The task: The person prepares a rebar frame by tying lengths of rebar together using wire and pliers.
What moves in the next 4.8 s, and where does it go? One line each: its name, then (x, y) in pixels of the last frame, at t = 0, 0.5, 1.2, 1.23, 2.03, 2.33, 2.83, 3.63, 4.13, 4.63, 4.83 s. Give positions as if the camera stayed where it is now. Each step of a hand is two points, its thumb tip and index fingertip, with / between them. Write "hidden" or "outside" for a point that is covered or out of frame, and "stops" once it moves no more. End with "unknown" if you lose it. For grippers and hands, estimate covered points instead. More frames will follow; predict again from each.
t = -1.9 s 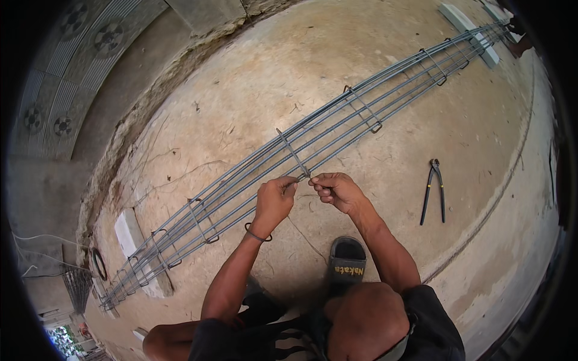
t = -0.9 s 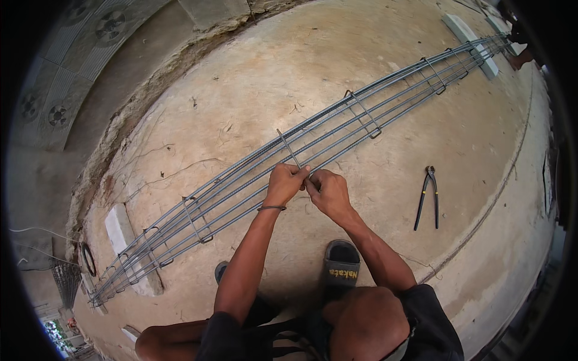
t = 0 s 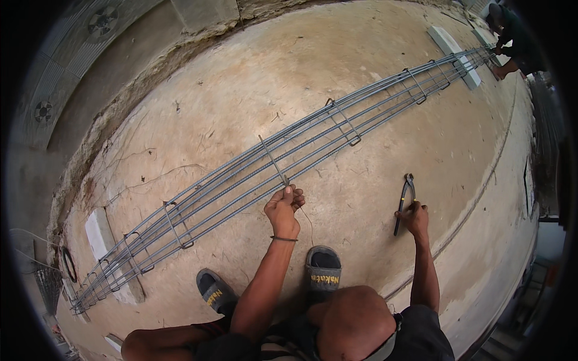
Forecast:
tie-wire pliers with dark blue and yellow handles: (407, 197) (330, 211) (306, 215) (307, 216) (304, 219) (310, 220) (307, 216) (307, 215) (307, 218) (311, 214) (305, 217)
length of thin tie wire: (306, 217) (307, 218) (336, 205) (339, 207) (308, 217) (310, 215) (313, 213) hidden hidden hidden hidden
left hand: (289, 186)/(295, 187) (286, 197)/(291, 189) (293, 194)/(307, 190) (299, 193)/(309, 190) (314, 204)/(307, 199) (315, 205)/(307, 200) (316, 197)/(313, 198) (309, 198)/(312, 200) (313, 192)/(312, 202) (316, 192)/(318, 202) (311, 195)/(310, 205)
right hand: (398, 214)/(413, 207) (350, 242)/(328, 223) (318, 241)/(311, 235) (317, 241)/(311, 235) (314, 244)/(323, 234) (319, 251)/(317, 232) (315, 249)/(322, 234) (313, 238)/(318, 232) (317, 238)/(330, 225) (313, 241)/(320, 241) (312, 247)/(322, 242)

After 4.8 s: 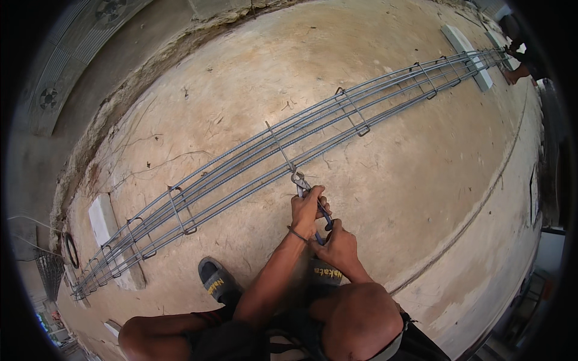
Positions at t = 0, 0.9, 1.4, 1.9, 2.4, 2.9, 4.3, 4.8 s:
length of thin tie wire: hidden hidden hidden (335, 216) (332, 212) (325, 210) (317, 199) (384, 187)
left hand: (324, 186)/(322, 196) (310, 190)/(319, 194) (317, 190)/(324, 191) (309, 196)/(305, 193) (301, 176)/(309, 178) (292, 176)/(302, 179) (306, 181)/(310, 187) (352, 112)/(339, 119)
right hand: (320, 239)/(331, 234) (310, 245)/(322, 232) (318, 238)/(332, 226) (350, 225)/(348, 224) (344, 220)/(345, 215) (338, 221)/(338, 216) (327, 206)/(319, 207) (390, 201)/(383, 198)

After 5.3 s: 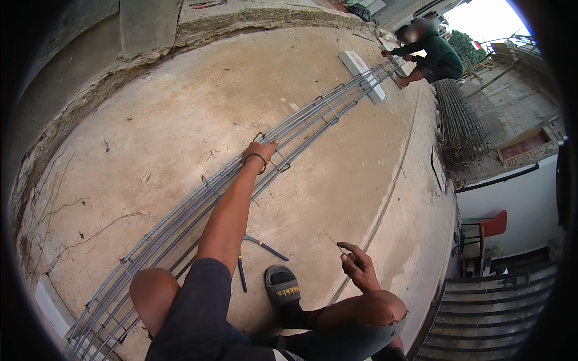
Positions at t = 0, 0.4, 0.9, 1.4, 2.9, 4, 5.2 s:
length of thin tie wire: (337, 245) (322, 259) (300, 184) (292, 164) (262, 158) (258, 84) (270, 118)
left hand: (273, 142)/(266, 154) (283, 147)/(268, 155) (268, 155)/(261, 164) (256, 160)/(259, 138) (259, 152)/(258, 155) (260, 149)/(261, 147) (258, 150)/(251, 151)
right hand: (338, 254)/(334, 246) (337, 267)/(328, 258) (314, 194)/(308, 186) (306, 166)/(301, 161) (275, 156)/(269, 156) (259, 131)/(259, 128) (300, 112)/(300, 104)

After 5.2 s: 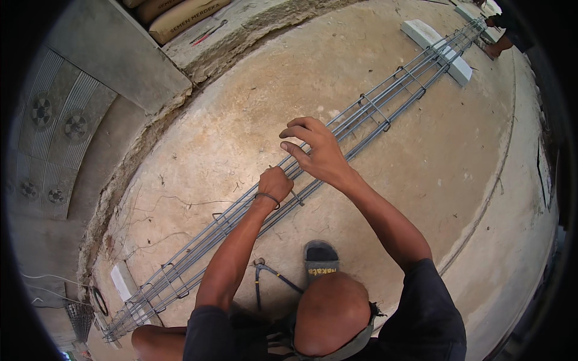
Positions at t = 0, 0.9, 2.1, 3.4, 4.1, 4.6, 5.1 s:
tie-wire pliers with dark blue and yellow handles: (267, 277) (267, 277) (267, 277) (267, 277) (287, 263) (330, 216) (319, 183)
length of thin tie wire: (282, 149) (271, 212) (344, 213) (298, 208) stops
left hand: (286, 180)/(280, 181) (278, 187)/(280, 183) (283, 175)/(281, 185) (271, 284)/(262, 273) (285, 271)/(280, 269) (277, 203)/(263, 173) (280, 195)/(275, 164)
right hand: (287, 147)/(286, 137) (268, 209)/(261, 209) (293, 146)/(291, 145) (297, 226)/(298, 237) (299, 276)/(282, 247) (339, 229)/(345, 221) (330, 188)/(330, 194)

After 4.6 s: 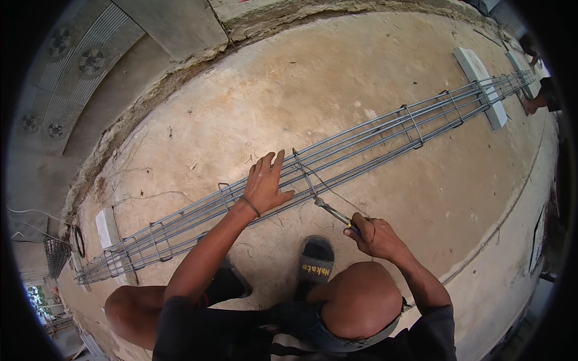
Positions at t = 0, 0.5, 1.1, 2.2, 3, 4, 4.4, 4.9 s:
tie-wire pliers with dark blue and yellow handles: (343, 219) (351, 185) (318, 180) (335, 164) (337, 176) (336, 182) (347, 189) (348, 177)
length of thin tie wire: (339, 195) (339, 195) (339, 195) (306, 184) hidden (341, 183) (352, 196) (368, 216)
left hand: (289, 189)/(284, 154) (294, 180)/(296, 147) (299, 179)/(306, 147) (322, 187)/(322, 185) (338, 156)/(337, 164) (327, 159)/(342, 164) (342, 165)/(355, 178) (348, 161)/(349, 170)
right hand: (346, 233)/(354, 226) (354, 192)/(349, 196) (327, 189)/(327, 196) (343, 172)/(349, 165) (338, 180)/(341, 154) (348, 210)/(358, 213) (357, 205)/(367, 208) (363, 204)/(379, 186)

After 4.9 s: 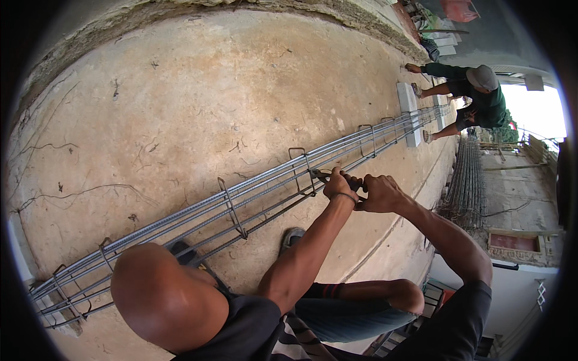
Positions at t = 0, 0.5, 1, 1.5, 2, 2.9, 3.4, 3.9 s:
tie-wire pliers with dark blue and yellow handles: (344, 180) (344, 189) (347, 191) (346, 183) (352, 179) (322, 208) (319, 211) (319, 211)
length of thin tie wire: (383, 214) (400, 229) (388, 233) (411, 224) (431, 215) (413, 217) (376, 177) (381, 177)
left hand: (338, 165)/(341, 174) (339, 168)/(341, 177) (342, 171)/(339, 182) (341, 167)/(343, 170) (339, 177)/(340, 179) (330, 208)/(325, 196) (282, 198)/(281, 170) (284, 198)/(285, 172)
right hand: (363, 203)/(371, 191) (351, 215)/(356, 216) (357, 212)/(364, 190) (368, 197)/(370, 185) (373, 193)/(378, 183) (388, 234)/(385, 233) (314, 183)/(307, 164) (313, 184)/(305, 166)

